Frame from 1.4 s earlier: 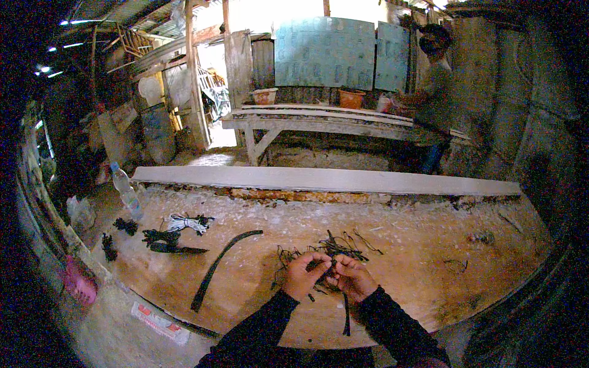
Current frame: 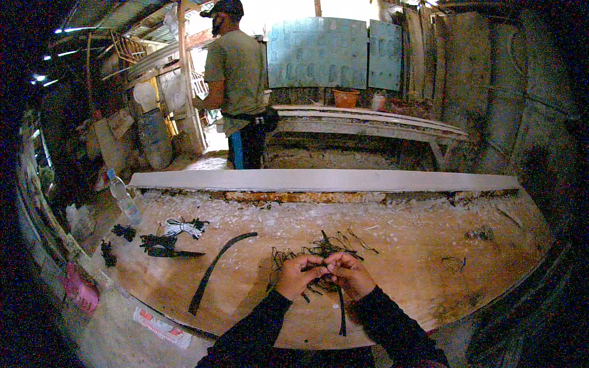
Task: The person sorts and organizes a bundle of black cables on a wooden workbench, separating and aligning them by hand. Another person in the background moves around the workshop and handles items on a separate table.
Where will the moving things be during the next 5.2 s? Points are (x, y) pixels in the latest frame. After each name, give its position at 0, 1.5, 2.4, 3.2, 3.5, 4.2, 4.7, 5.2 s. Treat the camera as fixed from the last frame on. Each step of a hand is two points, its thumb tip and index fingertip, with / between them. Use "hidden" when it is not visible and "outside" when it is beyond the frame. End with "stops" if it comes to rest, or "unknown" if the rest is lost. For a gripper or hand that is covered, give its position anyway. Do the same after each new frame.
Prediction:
thin black cord: (324, 265) (321, 266) (323, 266) (328, 283) (329, 290) (337, 298) (326, 264) (322, 263)
left hand: (324, 269)/(323, 263) (318, 264)/(318, 266) (324, 264)/(320, 272) (324, 277)/(325, 284) (326, 286)/(327, 289) (328, 290)/(328, 296) (330, 271)/(333, 263) (321, 264)/(321, 262)
right hand: (330, 266)/(329, 261) (328, 267)/(324, 260) (324, 276)/(325, 267) (325, 288)/(331, 287) (327, 290)/(333, 290) (347, 283)/(344, 284) (334, 262)/(336, 268) (325, 269)/(327, 270)

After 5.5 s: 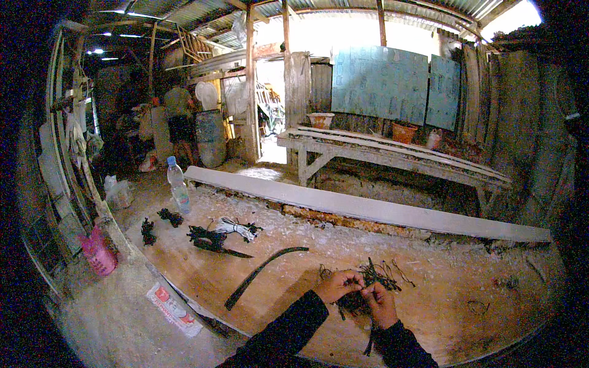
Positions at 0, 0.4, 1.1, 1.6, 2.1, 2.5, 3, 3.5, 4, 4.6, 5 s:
thin black cord: (363, 287) (375, 286) (381, 287) (380, 289) (374, 279) (368, 281) (378, 292) (375, 280) (349, 288) (368, 287) (382, 294)
left hand: (361, 288)/(361, 286) (369, 292)/(370, 286) (366, 294)/(369, 288) (365, 293)/(367, 289) (357, 281)/(358, 277) (354, 277)/(352, 275) (368, 310)/(362, 306) (361, 286)/(356, 283) (347, 274)/(347, 269) (360, 287)/(357, 283) (369, 314)/(365, 308)
right hand: (364, 292)/(366, 297) (381, 283)/(381, 285) (375, 290)/(380, 285) (371, 292)/(374, 285) (395, 284)/(393, 278) (383, 292)/(385, 286) (388, 284)/(391, 275) (391, 283)/(391, 277) (359, 313)/(352, 308) (374, 297)/(382, 296) (392, 282)/(395, 280)

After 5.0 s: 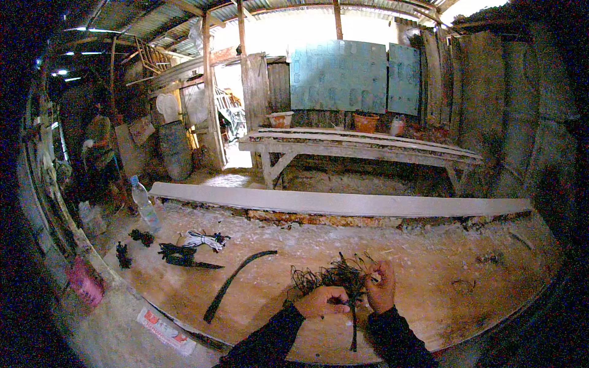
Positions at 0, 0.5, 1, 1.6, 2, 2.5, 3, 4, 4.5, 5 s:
thin black cord: (357, 288) (328, 277) (329, 288) (356, 285) (334, 278) (328, 288) (360, 286) (326, 289) (352, 286) (346, 278)
left hand: (348, 310)/(343, 304) (316, 270)/(313, 266) (322, 274)/(320, 272) (348, 307)/(342, 304) (321, 274)/(317, 271) (322, 273)/(319, 271) (347, 308)/(343, 304) (321, 274)/(319, 271) (343, 297)/(342, 294) (332, 281)/(327, 279)
right hand: (365, 275)/(368, 272) (343, 293)/(341, 285) (334, 306)/(336, 299) (364, 272)/(365, 266) (345, 289)/(345, 285) (333, 304)/(336, 298) (367, 276)/(372, 271) (332, 312)/(329, 303) (358, 279)/(362, 278) (356, 279)/(358, 274)

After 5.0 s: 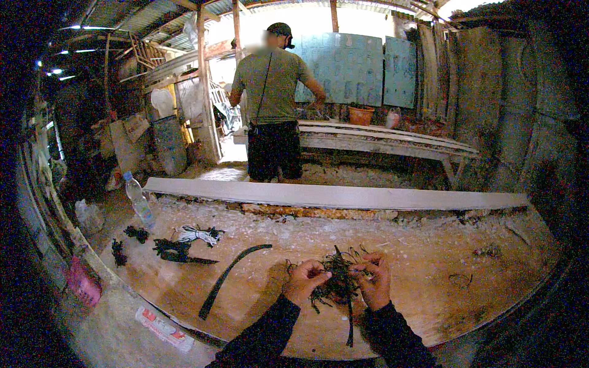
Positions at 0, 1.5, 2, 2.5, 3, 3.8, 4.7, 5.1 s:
thin black cord: (341, 272) (346, 278) (344, 272) (317, 278) (336, 276) (349, 275) (321, 284) (350, 279)
left hand: (328, 275)/(323, 273) (337, 287)/(333, 284) (333, 278)/(326, 275) (315, 266)/(311, 264) (329, 276)/(325, 272) (340, 285)/(332, 284) (319, 270)/(319, 267) (337, 288)/(336, 286)
right hand: (351, 273)/(353, 268) (354, 275)/(356, 272) (352, 273)/(352, 266) (322, 302)/(318, 293) (344, 280)/(350, 279) (358, 268)/(357, 262) (323, 302)/(322, 295) (354, 272)/(359, 271)

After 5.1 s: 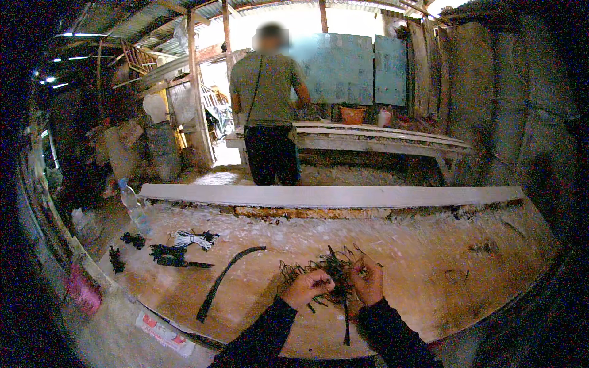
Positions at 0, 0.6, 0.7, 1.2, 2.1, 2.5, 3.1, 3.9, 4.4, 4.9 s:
thin black cord: (344, 278) (343, 280) (342, 277) (324, 268) (311, 277) hidden hidden hidden hidden hidden
flat black strip: (345, 302) (345, 302) (345, 302) (345, 302) (345, 302) (345, 302) (343, 303) (314, 258) (307, 264) (341, 249)
left hand: (332, 288)/(331, 286) (338, 296)/(331, 298) (333, 288)/(329, 291) (308, 264)/(309, 265) (300, 261)/(295, 263) (297, 262)/(295, 256) (315, 272)/(322, 264) (278, 254)/(279, 250) (269, 250)/(271, 244) (291, 261)/(292, 256)
right hand: (348, 271)/(353, 270) (349, 266)/(351, 265) (352, 266)/(354, 264) (338, 274)/(340, 276) (324, 291)/(327, 287) (337, 284)/(338, 278) (334, 287)/(333, 280) (355, 266)/(353, 268) (351, 284)/(350, 282) (401, 245)/(394, 244)

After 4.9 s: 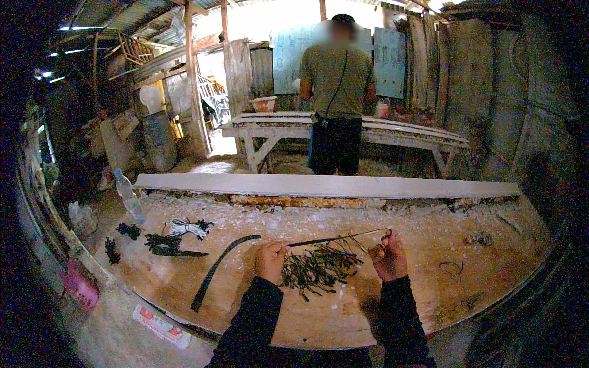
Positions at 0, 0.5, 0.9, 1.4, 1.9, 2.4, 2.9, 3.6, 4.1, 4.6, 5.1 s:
flat black strip: (335, 238) (327, 215) (312, 226) (320, 226) (313, 233) (317, 235) (328, 241) (341, 245) (307, 225) stops
left hand: (285, 250)/(287, 245) (308, 258)/(310, 252) (316, 263)/(318, 260) (319, 266)/(321, 262) (320, 269)/(321, 264) (325, 275)/(325, 266) (322, 281)/(324, 273) (317, 273)/(320, 264) (318, 268)/(320, 262) (314, 267)/(318, 258) (315, 262)/(318, 260)
right hand: (396, 235)/(389, 234) (347, 254)/(347, 254) (326, 268)/(328, 268) (326, 270)/(332, 268) (326, 269)/(330, 269) (327, 270)/(330, 268) (325, 268)/(334, 263) (355, 249)/(357, 234) (333, 272)/(326, 257) (326, 278)/(323, 270) (324, 280)/(320, 274)

